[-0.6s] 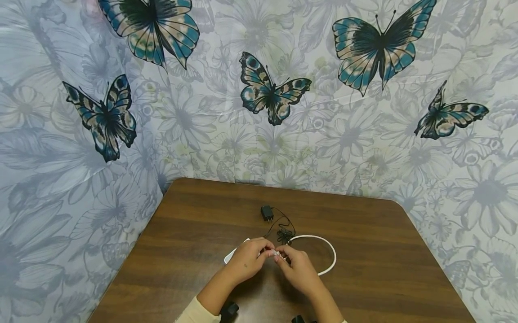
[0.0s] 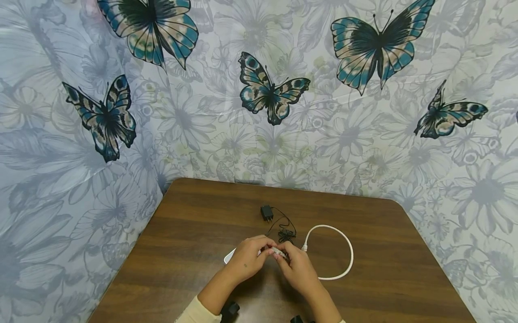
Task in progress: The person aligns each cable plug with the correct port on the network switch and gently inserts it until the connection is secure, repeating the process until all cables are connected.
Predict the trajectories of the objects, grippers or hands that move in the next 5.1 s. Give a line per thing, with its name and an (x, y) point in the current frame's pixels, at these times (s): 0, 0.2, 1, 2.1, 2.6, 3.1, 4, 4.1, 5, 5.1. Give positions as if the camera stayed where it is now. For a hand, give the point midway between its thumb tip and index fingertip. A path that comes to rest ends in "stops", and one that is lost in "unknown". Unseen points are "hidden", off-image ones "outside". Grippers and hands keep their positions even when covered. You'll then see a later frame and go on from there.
white network switch: (231, 256) (231, 256) (253, 252) (251, 254) (252, 255) (252, 254) (257, 248) (257, 248) (261, 250) (261, 250)
white ethernet cable: (350, 246) (353, 252) (352, 251) (350, 251) (350, 251) (348, 251) (349, 251) (349, 251) (342, 253) (341, 253)
left hand: (276, 251) (277, 250) (268, 248) (253, 259) (253, 262) (253, 259) (257, 249) (257, 248) (262, 250) (262, 249)

